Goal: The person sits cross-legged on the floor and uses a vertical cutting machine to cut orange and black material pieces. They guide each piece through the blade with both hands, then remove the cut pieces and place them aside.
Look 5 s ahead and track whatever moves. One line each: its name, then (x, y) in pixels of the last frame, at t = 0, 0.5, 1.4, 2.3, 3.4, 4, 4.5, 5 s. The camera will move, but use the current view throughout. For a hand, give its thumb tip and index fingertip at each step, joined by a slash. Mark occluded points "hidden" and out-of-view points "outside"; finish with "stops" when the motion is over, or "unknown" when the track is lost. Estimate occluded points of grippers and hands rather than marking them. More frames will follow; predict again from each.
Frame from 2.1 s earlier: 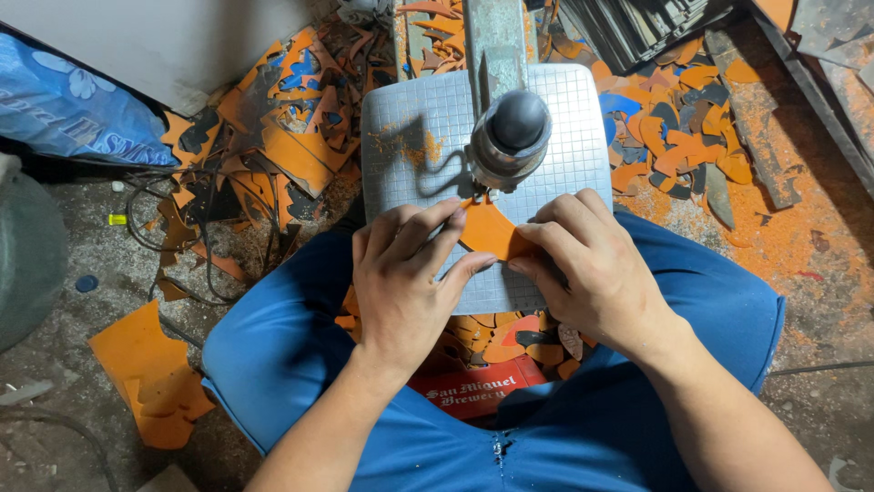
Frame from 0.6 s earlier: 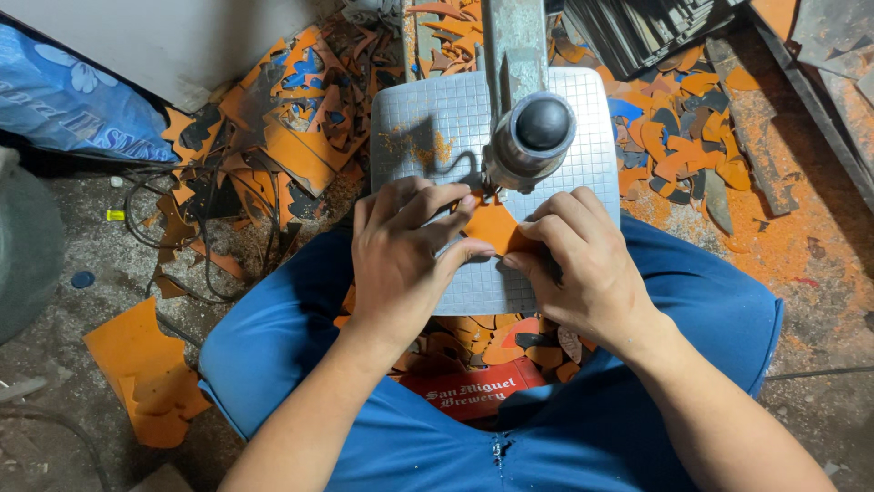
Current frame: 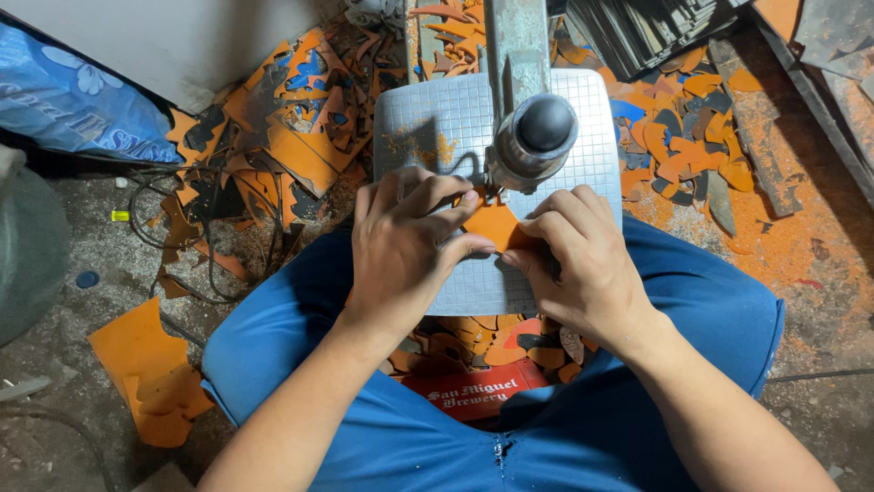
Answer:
curved orange sheet piece: (493, 225) (490, 222) (485, 213) (485, 214) (481, 206) stops
left hand: (493, 251)/(473, 206) (491, 248)/(472, 193) (478, 239)/(468, 183) (472, 230)/(458, 172) (468, 222)/(453, 164) (491, 234)/(463, 169) (507, 250)/(469, 162) (505, 250)/(474, 161)
right hand: (511, 259)/(524, 234) (507, 255)/(525, 234) (495, 244)/(516, 229) (499, 257)/(521, 231) (488, 250)/(520, 237) (498, 262)/(512, 226) (515, 276)/(507, 225) (508, 279)/(506, 221)

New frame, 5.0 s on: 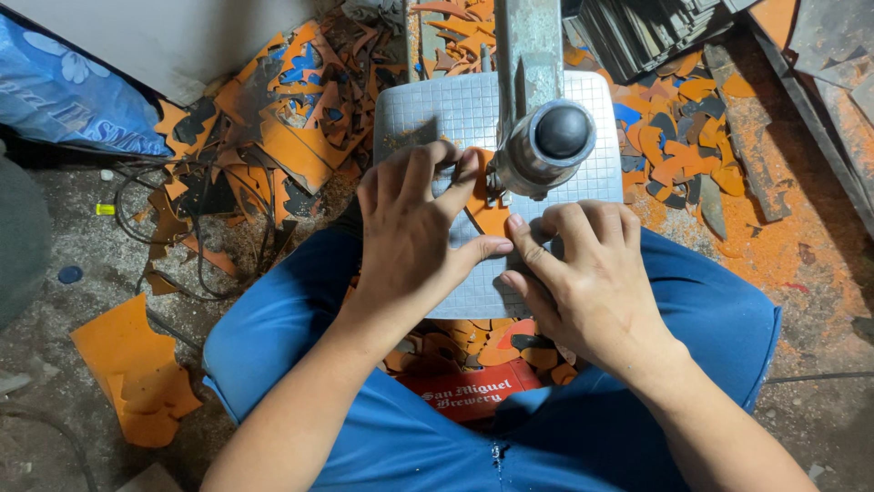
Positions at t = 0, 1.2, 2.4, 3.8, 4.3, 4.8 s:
curved orange sheet piece: (485, 205) (482, 192) (479, 184) (477, 177) stops
left hand: (506, 250)/(477, 159) (502, 245)/(480, 151) (495, 243)/(474, 154) (480, 230)/(448, 175) (477, 223)/(459, 171) (473, 222)/(448, 169)
right hand: (510, 279)/(508, 221) (543, 212)/(546, 197) (543, 212)/(539, 189) stops

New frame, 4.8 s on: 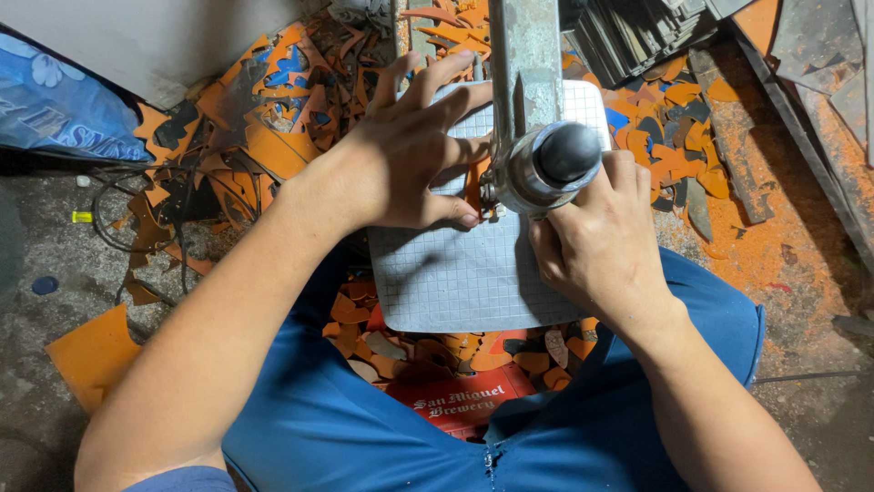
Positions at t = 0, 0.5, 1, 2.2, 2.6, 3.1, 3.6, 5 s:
curved orange sheet piece: (477, 179) (473, 143) (482, 158) hidden hidden hidden hidden hidden
curved orange sheet piece: hidden hidden hidden hidden hidden (538, 390) (541, 261) (505, 252)
left hand: (471, 230)/(446, 175) (451, 185)/(485, 117) (413, 202)/(419, 164) (461, 320)/(453, 307) (464, 318)/(455, 309) (508, 380)/(498, 364) (525, 318)/(505, 254) (491, 280)/(469, 238)
right hand: (536, 220)/(537, 202) (542, 222)/(551, 192) (548, 212)/(548, 182) (593, 196)/(623, 223) (591, 198)/(619, 223) (558, 357)/(543, 319) (545, 260)/(561, 211) (528, 282)/(539, 254)

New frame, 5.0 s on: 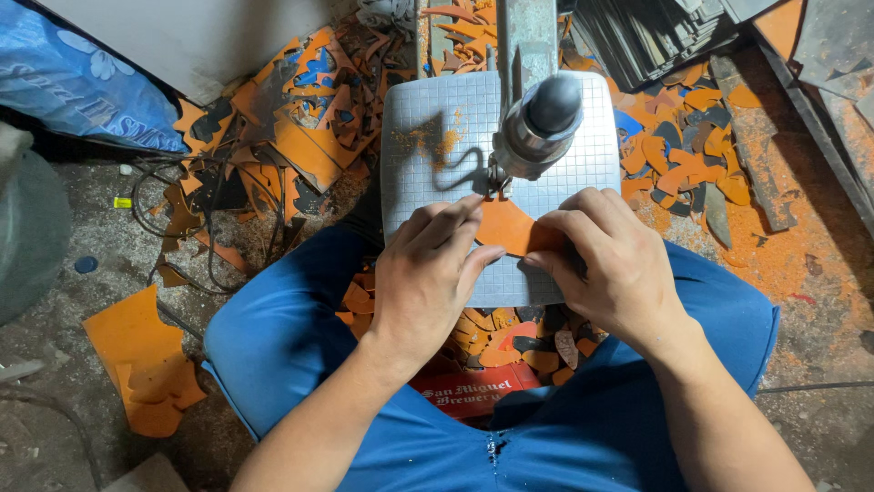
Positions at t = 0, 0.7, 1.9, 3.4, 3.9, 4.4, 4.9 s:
left hand: (498, 256)/(477, 213) (485, 250)/(471, 217) (474, 238)/(479, 231) (500, 238)/(484, 180) (503, 233)/(484, 182) (503, 221)/(483, 177) (500, 217)/(486, 173)
right hand: (533, 258)/(543, 229) (512, 259)/(540, 243) (504, 255)/(535, 243) (505, 245)/(537, 239) (504, 242)/(541, 238) (505, 239)/(539, 231) (511, 250)/(540, 238)

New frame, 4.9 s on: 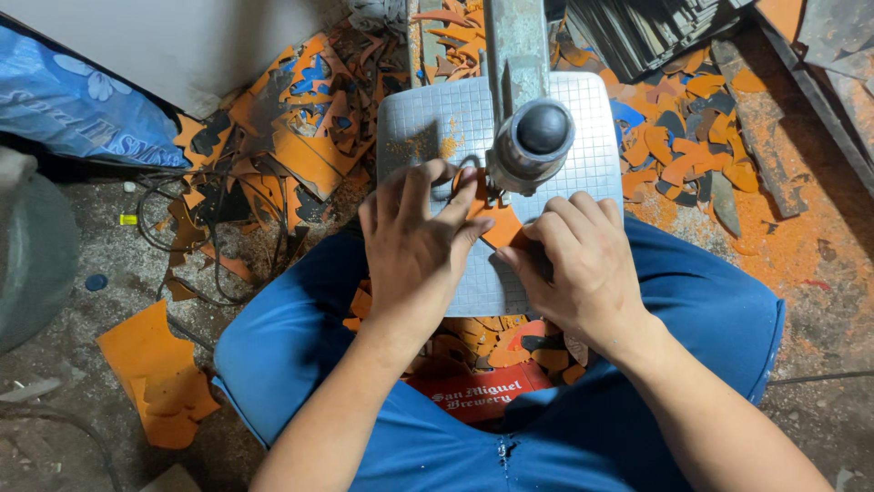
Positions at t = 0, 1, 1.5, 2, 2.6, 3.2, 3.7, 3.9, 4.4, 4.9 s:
curved orange sheet piece: (494, 217) (491, 211) (490, 205) (488, 198) (485, 192) (484, 189) (482, 187) (481, 188) (481, 182) (484, 180)
left hand: (489, 222)/(473, 179) (482, 214)/(479, 163) (485, 205)/(478, 157) (484, 200)/(475, 153) (482, 195)/(476, 148) (480, 176)/(478, 143) (478, 175)/(485, 132) (476, 177)/(476, 131) (495, 232)/(472, 185) (493, 228)/(478, 179)
right hand: (502, 255)/(530, 242) (493, 244)/(524, 239) (492, 238)/(526, 228) (492, 235)/(523, 179) (484, 231)/(521, 190) (478, 225)/(511, 174) (472, 225)/(512, 168) (476, 240)/(521, 162) (506, 244)/(521, 173) (549, 222)/(550, 209)

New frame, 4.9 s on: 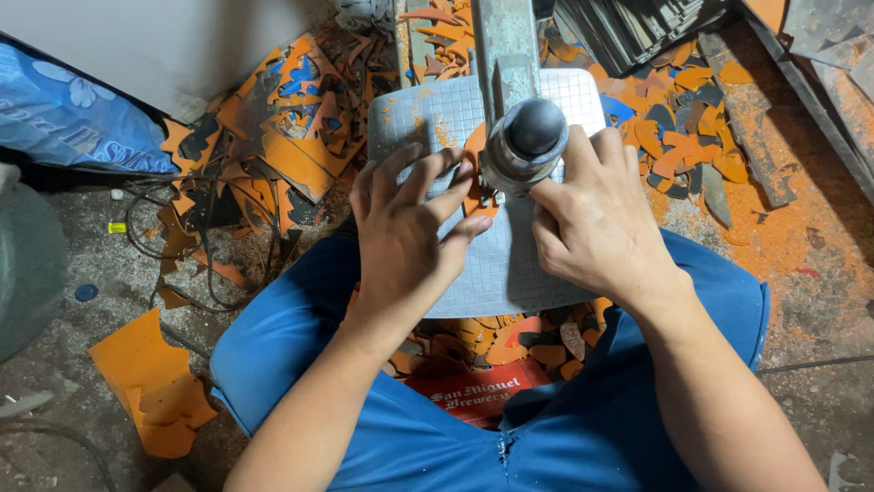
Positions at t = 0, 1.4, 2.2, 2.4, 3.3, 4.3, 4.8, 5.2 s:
curved orange sheet piece: (475, 178) (474, 168) (567, 95) hidden hidden hidden hidden hidden
curved black sheet piece: hidden hidden hidden hidden hidden hidden (524, 268) (491, 255)
left hand: (485, 225)/(469, 177) (478, 211)/(467, 169) (448, 173)/(440, 122) (426, 322)/(435, 289) (477, 322)/(476, 316) (512, 385)/(528, 369) (469, 296)/(492, 263) (471, 285)/(460, 252)
right hand: (541, 219)/(542, 205) (552, 214)/(534, 180) (586, 174)/(596, 117) (705, 151)/(708, 110) (583, 264)/(593, 258) (583, 243)/(580, 239) (531, 300)/(525, 246) (515, 304)/(527, 263)

